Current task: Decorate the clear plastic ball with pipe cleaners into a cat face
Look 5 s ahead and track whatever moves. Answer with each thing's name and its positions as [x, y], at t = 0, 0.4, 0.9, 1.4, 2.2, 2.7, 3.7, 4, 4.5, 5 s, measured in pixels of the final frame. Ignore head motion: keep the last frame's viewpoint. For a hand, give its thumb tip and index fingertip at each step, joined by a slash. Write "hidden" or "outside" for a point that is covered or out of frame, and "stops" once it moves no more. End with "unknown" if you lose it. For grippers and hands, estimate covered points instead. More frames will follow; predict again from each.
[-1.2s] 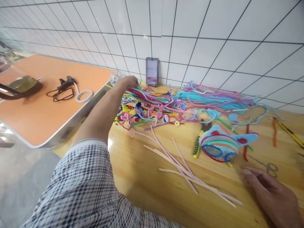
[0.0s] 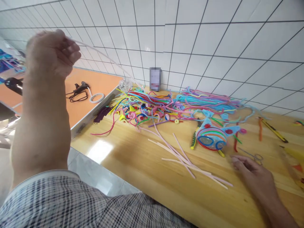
light pink pipe cleaner: [99, 52] [166, 142] [170, 145] stops
bundle of multicolored straight pipe cleaners: [150, 99] [150, 99] [153, 99] [149, 100] [154, 99] [153, 85] [153, 90] stops
left hand: [63, 40]/[73, 42] [149, 117]/[146, 122] [145, 103]/[150, 100] [142, 109]/[147, 106] [143, 98]/[146, 99] [146, 83]/[150, 83] [147, 96]/[153, 91] [149, 96]/[152, 93] [151, 107]/[153, 107] [150, 106]/[152, 107]

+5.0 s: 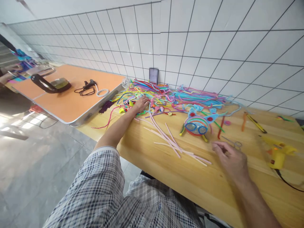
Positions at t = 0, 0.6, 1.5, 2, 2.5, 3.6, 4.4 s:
pale peach-pink pipe cleaner: [182, 151] [182, 151] [182, 151] [182, 151] [182, 151] [178, 150] [185, 145]
tangle of colorful pipe cleaner scraps: [133, 104] [132, 99] [140, 97] stops
left hand: [149, 101]/[151, 102] [140, 99]/[140, 93] [146, 104]/[139, 95] [141, 108]/[142, 106] [141, 107]/[137, 104] [163, 135]/[167, 134] [171, 129]/[172, 128]
right hand: [214, 145]/[212, 146] [213, 145]/[210, 145] [212, 145]/[209, 145] [213, 145]/[210, 144] [212, 144]/[211, 144] [184, 152]/[185, 152] [199, 152]/[195, 154]

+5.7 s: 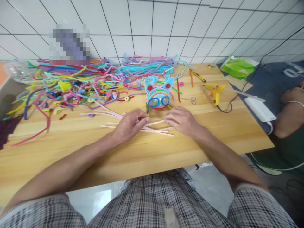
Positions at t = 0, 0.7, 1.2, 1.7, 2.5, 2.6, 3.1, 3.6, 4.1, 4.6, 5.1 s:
pale peach-pink pipe cleaner: [158, 122] [158, 122] [158, 122] [155, 126] [160, 117] [160, 114] [162, 112] [163, 114] [161, 113] [168, 122] [168, 122]
left hand: [149, 119]/[147, 120] [158, 107]/[153, 94] [159, 108]/[151, 98] [155, 103]/[152, 93] [156, 121]/[150, 125] [157, 119]/[152, 123] [157, 121]/[155, 121] [160, 126]/[156, 124] [160, 121]/[153, 122] [155, 109]/[144, 112] [162, 112]/[153, 87]
right hand: [165, 119]/[163, 120] [163, 105]/[165, 97] [167, 107]/[167, 96] [162, 120]/[162, 124] [165, 115]/[162, 116] [167, 113]/[163, 114] [170, 110]/[166, 112] [169, 111]/[166, 112] [168, 112]/[165, 114] [197, 107]/[199, 110] [208, 97]/[214, 95]

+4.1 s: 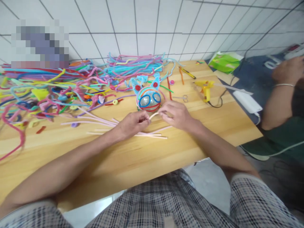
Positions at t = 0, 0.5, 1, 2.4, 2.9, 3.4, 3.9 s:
pipe cleaner cat face ball: [149, 99] [149, 99] [150, 98] [153, 98] stops
yellow hot glue gun: [206, 87] [206, 87] [206, 87] [167, 101] [159, 110] [159, 112] [159, 113]
pale peach-pink pipe cleaner: [154, 115] [162, 123] stops
left hand: [153, 123]/[146, 125] [146, 111]/[136, 116] [154, 113]/[144, 88] [157, 112]/[148, 93] stops
right hand: [161, 112]/[158, 115] [190, 105]/[192, 108] [200, 94]/[205, 91] [174, 108]/[165, 107] [170, 115]/[165, 116] stops

